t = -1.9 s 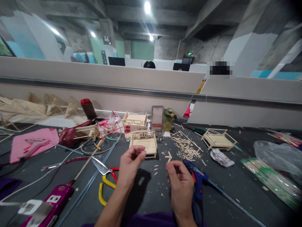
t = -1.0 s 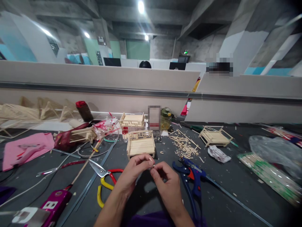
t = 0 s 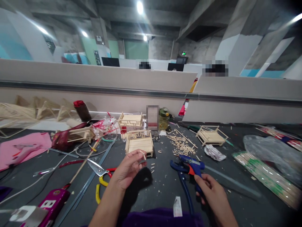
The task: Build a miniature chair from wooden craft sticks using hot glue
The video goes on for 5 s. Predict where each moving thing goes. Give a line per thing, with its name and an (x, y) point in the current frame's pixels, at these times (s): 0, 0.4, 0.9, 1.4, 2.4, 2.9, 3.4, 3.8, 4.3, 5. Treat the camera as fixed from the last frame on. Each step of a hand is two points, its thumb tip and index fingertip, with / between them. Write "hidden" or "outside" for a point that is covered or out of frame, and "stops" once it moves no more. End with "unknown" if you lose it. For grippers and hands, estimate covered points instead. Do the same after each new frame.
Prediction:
blue hot glue gun: (194, 166) (176, 156) (169, 162) (168, 163) (169, 163) (169, 163) (171, 163) (171, 162) (171, 162) (184, 161)
right hand: (194, 174)/(195, 179) (173, 168)/(172, 160) (168, 174)/(166, 168) (167, 175)/(166, 171) (168, 176)/(167, 169) (169, 176)/(166, 168) (172, 175)/(168, 170) (171, 174)/(168, 169) (170, 175)/(168, 168) (189, 170)/(181, 173)

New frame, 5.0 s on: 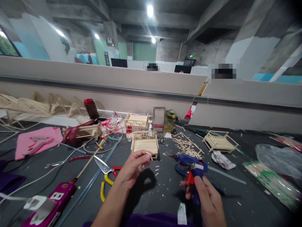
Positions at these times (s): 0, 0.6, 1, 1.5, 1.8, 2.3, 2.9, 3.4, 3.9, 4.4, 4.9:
blue hot glue gun: (193, 166) (197, 173) (200, 174) stops
short wooden stick piece: (157, 174) (157, 174) (159, 167) (163, 158) (158, 158) (158, 159) stops
left hand: (151, 156)/(150, 155) (152, 155)/(151, 155) (152, 155)/(152, 156) (153, 158)/(153, 157) (154, 158)/(154, 158) (156, 159)/(155, 159) stops
right hand: (197, 176)/(188, 179) (200, 177)/(203, 190) (159, 175)/(155, 178) (165, 158)/(163, 159) (161, 159)/(159, 161) (161, 159)/(158, 161) (161, 160)/(158, 162) stops

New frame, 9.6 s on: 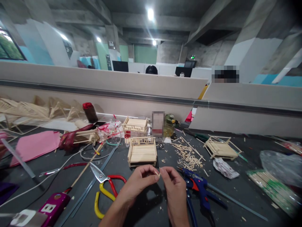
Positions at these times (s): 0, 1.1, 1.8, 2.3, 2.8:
blue hot glue gun: (198, 185) hidden hidden (201, 171) (198, 176)
small wooden stick assembly: (159, 175) (153, 172) (152, 170) (149, 168) (150, 166)
left hand: (160, 177)/(159, 176) (154, 170)/(154, 173) (152, 169)/(152, 171) (151, 167)/(150, 169) (150, 166)/(150, 168)

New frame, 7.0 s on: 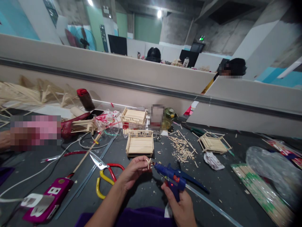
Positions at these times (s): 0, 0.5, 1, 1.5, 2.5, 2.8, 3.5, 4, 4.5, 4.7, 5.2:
blue hot glue gun: (173, 178) (176, 178) (189, 176) (190, 178) stops
short wooden stick piece: hidden hidden (151, 168) (151, 168) (153, 171) (153, 164) (151, 161) stops
right hand: (166, 187)/(164, 182) (169, 186)/(165, 183) (194, 173)/(188, 192) (165, 174)/(163, 176) (157, 174)/(153, 175) (156, 165)/(153, 166) (154, 163)/(150, 163) stops

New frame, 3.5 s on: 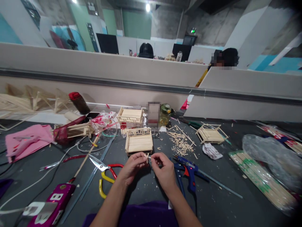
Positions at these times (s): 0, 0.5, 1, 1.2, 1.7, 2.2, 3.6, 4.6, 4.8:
short wooden stick piece: (150, 158) (150, 158) (150, 158) (150, 158) (150, 159) (150, 159) (153, 164) (146, 161) (147, 162)
right hand: (153, 159)/(150, 160) (153, 160)/(150, 161) (153, 161)/(150, 162) (153, 161)/(150, 162) (153, 160)/(150, 161) (153, 161)/(150, 161) (155, 156)/(154, 159) (155, 163)/(151, 160) (156, 165)/(153, 165)

